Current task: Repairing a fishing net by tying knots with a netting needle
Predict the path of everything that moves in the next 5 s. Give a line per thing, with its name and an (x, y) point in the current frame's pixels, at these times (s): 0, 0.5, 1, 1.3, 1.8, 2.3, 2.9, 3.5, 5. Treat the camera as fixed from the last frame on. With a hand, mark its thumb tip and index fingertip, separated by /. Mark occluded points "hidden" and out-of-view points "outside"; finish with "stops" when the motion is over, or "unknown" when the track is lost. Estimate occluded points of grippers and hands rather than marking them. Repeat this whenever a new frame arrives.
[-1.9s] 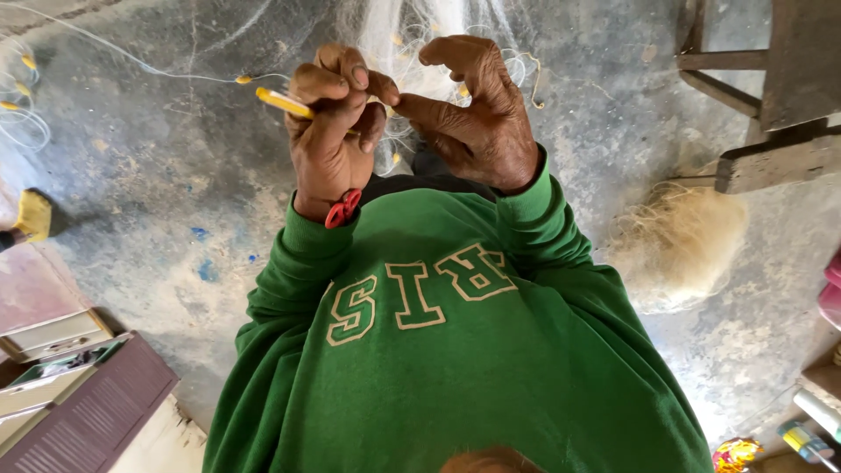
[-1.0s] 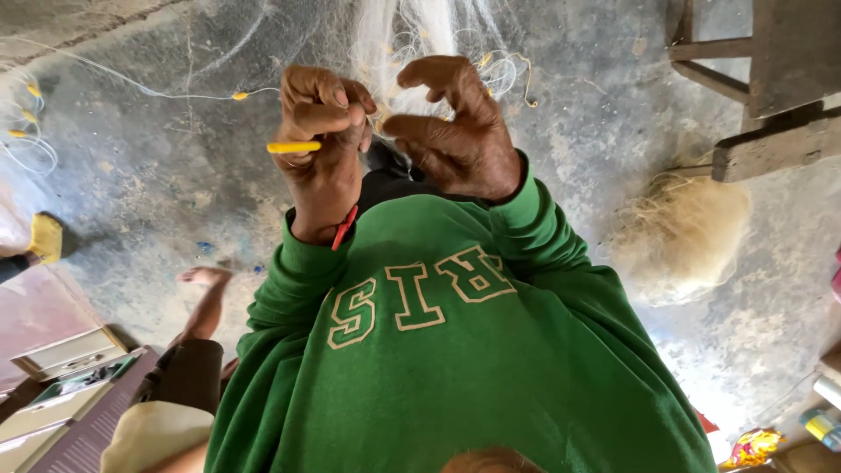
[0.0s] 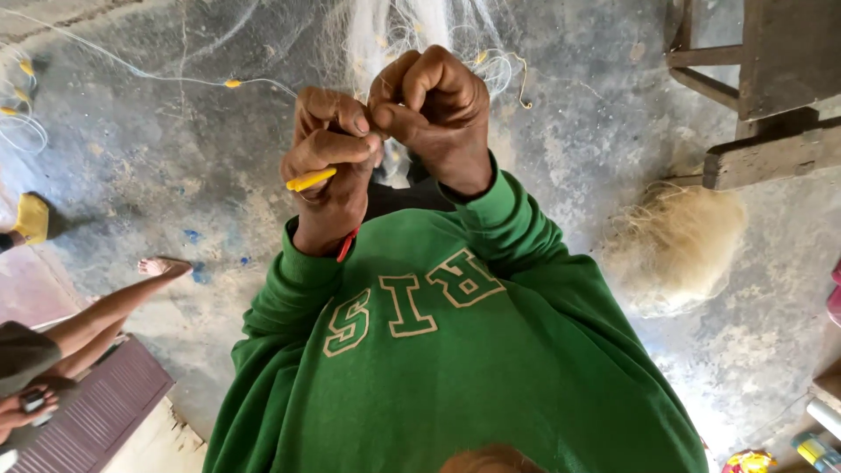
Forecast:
yellow netting needle: (313, 179) (236, 162) (186, 125) (192, 136) (134, 126) (146, 119) (164, 125) (180, 133) (299, 181)
red-handled scissors: (347, 246) (300, 224) (263, 212) (266, 218) (225, 222) (226, 209) (245, 209) (253, 219) (254, 197)
white fishing net: (401, 32) outside outside outside outside outside (338, 3) (354, 14) (340, 30)
left hand: (375, 142)/(370, 164) (301, 111)/(294, 132) (254, 102)/(219, 99) (253, 105)/(232, 109) (203, 115)/(165, 107) (212, 118)/(175, 110) (202, 127)/(194, 122) (205, 130)/(219, 116) (134, 77)/(195, 36)
right hand: (378, 112)/(415, 115) (337, 104)/(357, 76) (307, 102)/(301, 42) (311, 89)/(299, 82) (312, 77)/(311, 85) (310, 86)/(310, 87) (299, 184)/(285, 157) (278, 224)/(262, 206) (309, 162)/(306, 159)

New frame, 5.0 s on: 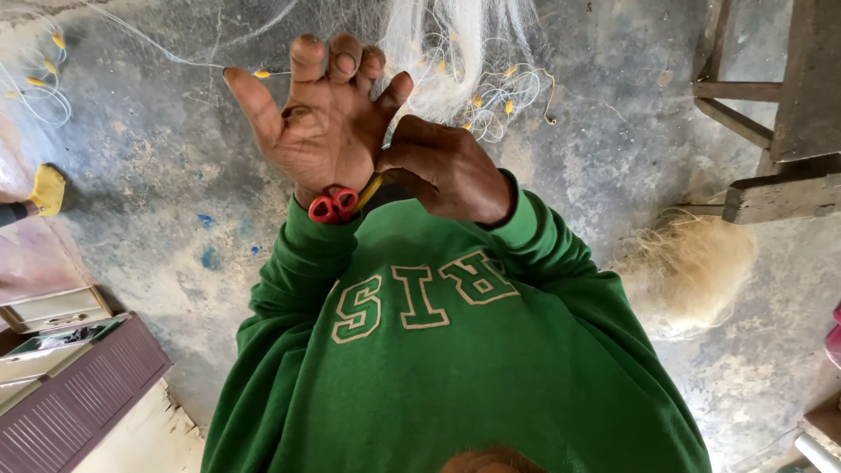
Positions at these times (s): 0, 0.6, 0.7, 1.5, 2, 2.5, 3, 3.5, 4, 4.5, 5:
red-handled scissors: (334, 205) (342, 204) (347, 204) (348, 219) (400, 162) (459, 95) (374, 138) (372, 151) (456, 94) (477, 89) (425, 51)
white fishing net: (440, 53) (450, 59) (452, 57) (450, 72) (463, 74) (462, 47) (475, 53) (478, 70) (450, 30) (454, 8) (450, 4)
left hand: (232, 79)/(311, 50) (252, 82)/(336, 69) (258, 86)/(340, 71) (255, 114)/(338, 89) (258, 111)/(319, 81) (282, 112)/(356, 95) (356, 135)/(380, 140) (374, 160)/(397, 164) (338, 126)/(302, 86) (321, 108)/(278, 81) (329, 109)/(293, 91)
right hand: (379, 172)/(380, 169) (372, 180)/(373, 181) (378, 169)/(376, 169) (382, 195)/(371, 194) (336, 216)/(329, 216) (504, 87)/(497, 85) (439, 146)/(420, 142) (401, 184)/(352, 141) (437, 89)/(420, 78) (447, 100)/(449, 108) (376, 82)/(361, 77)

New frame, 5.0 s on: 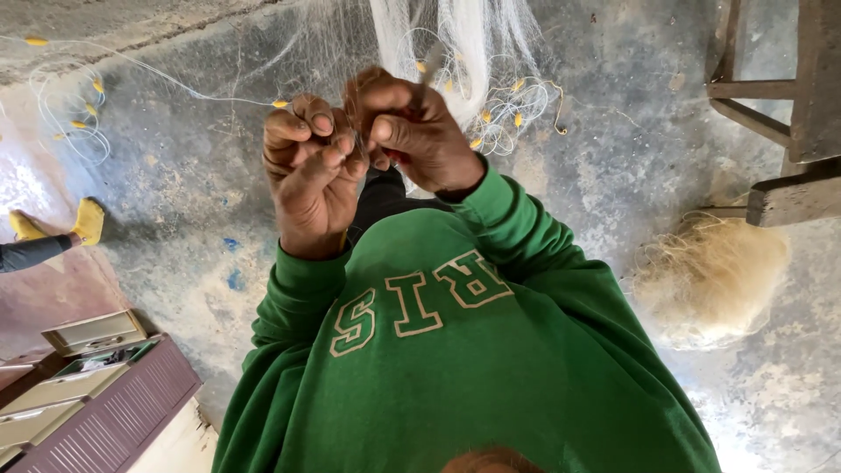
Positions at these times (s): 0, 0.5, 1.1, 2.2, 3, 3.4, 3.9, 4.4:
red-handled scissors: (420, 92) (438, 94) (420, 114) (384, 225) (385, 229) (451, 201) (361, 168) (394, 154)
white fishing net: (440, 50) (442, 48) (436, 56) (440, 70) (445, 66) (434, 69) (433, 81) (430, 66)
left hand: (335, 150)/(302, 137) (309, 152)/(277, 135) (277, 151)/(243, 145) (281, 174)/(247, 173) (272, 204)/(231, 199) (291, 226)/(242, 227) (327, 223)/(303, 225) (311, 201)/(290, 198)
right hand: (376, 124)/(363, 119) (396, 112)/(382, 93) (378, 146)/(376, 144) (376, 189)/(353, 187) (357, 211)/(357, 203) (398, 197)/(394, 177) (310, 198)/(315, 186) (325, 188)/(334, 187)

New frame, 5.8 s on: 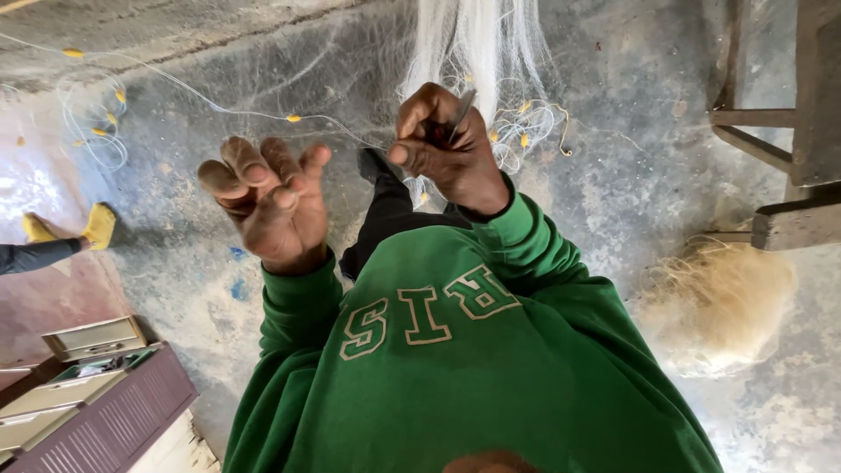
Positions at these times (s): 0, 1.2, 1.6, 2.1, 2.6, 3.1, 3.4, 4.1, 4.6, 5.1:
red-handled scissors: (453, 122) hidden (418, 153) (420, 179) (408, 187) (410, 210) (380, 184) (392, 168) (400, 181) (377, 225)
white fishing net: (470, 55) (458, 69) (470, 71) (470, 72) (471, 72) (447, 75) (452, 73) (466, 64) (456, 67) (449, 76)
left hand: (294, 192)/(249, 194) (334, 225)/(307, 235) (349, 217)/(325, 232) (330, 218)/(279, 204) (303, 195)/(260, 188) (278, 203)/(242, 185) (294, 210)/(270, 191) (275, 205)/(261, 185) (240, 216)/(242, 183) (210, 200)/(234, 168)
right hand: (386, 150)/(406, 137) (390, 204)/(381, 200) (356, 193)/(362, 196) (354, 198)/(365, 200) (343, 196)/(358, 203) (356, 216)/(369, 222) (322, 193)/(332, 190) (338, 181)/(348, 187) (340, 193)/(350, 196) (390, 226)/(356, 212)

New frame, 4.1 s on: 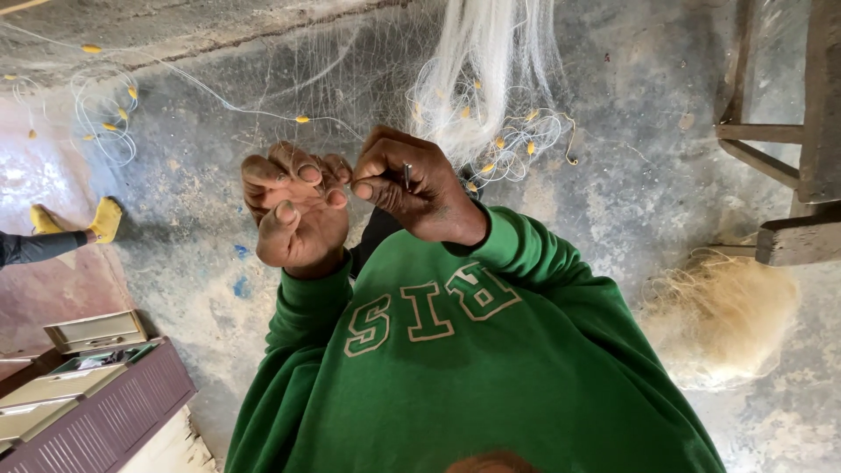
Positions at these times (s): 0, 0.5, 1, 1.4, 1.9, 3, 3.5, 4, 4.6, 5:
red-handled scissors: (407, 175) (415, 187) (391, 230) (385, 221) (372, 211) (374, 219) (371, 225) (364, 228) (372, 229) (370, 225)
white fishing net: (484, 76) (474, 78) (466, 87) (460, 84) (454, 82) (440, 89) stops
left hand: (290, 206)/(278, 186) (256, 216)/(260, 184) (228, 199)/(253, 169) (236, 190)/(265, 166) (243, 189)/(274, 166) (238, 224)/(268, 188) (247, 240)/(275, 195) (246, 254)/(271, 199) (241, 271)/(256, 207) (248, 283)/(264, 213)
right hand: (355, 186)/(363, 191) (356, 197)/(365, 200) (405, 231)/(370, 216) (381, 225)/(360, 209) (359, 212)/(356, 212) (374, 218)/(365, 214) (358, 228)/(355, 220) (367, 231)/(354, 223) (365, 229)/(367, 225) (363, 225)/(364, 226)

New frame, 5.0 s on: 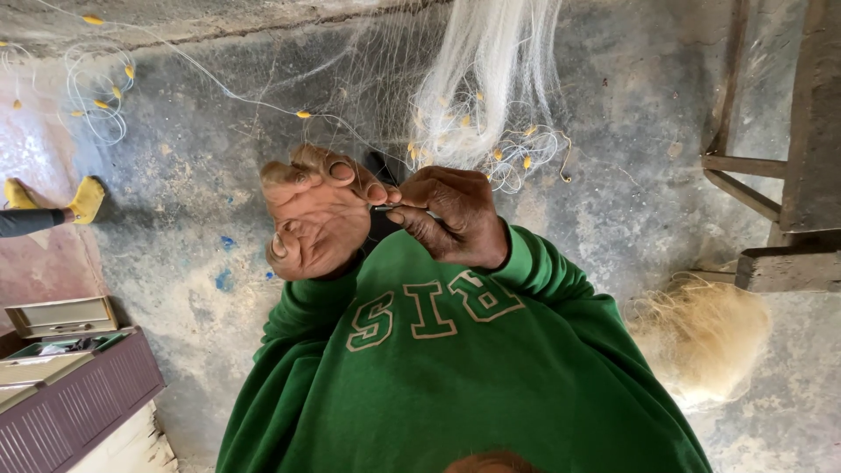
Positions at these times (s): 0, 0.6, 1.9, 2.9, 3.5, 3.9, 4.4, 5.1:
red-handled scissors: (399, 208) (413, 210) (431, 218) hidden hidden (469, 168) (415, 169) (442, 171)
white fishing net: (484, 81) (484, 81) (479, 83) (494, 64) (497, 55) (489, 42) (489, 70) (507, 74)
left hand: (274, 254)/(298, 184) (273, 245)/(300, 175) (273, 247)/(307, 172) (278, 170)/(258, 153) (268, 133)/(250, 126) (281, 161)/(261, 148) (326, 177)/(308, 164) (366, 179)/(351, 168)
right hand: (392, 207)/(393, 208) (414, 213)/(403, 209) (429, 211)/(421, 211) (434, 257)/(426, 259) (437, 227)/(435, 232) (472, 157)/(464, 154) (383, 188)/(378, 165) (400, 179)/(407, 188)

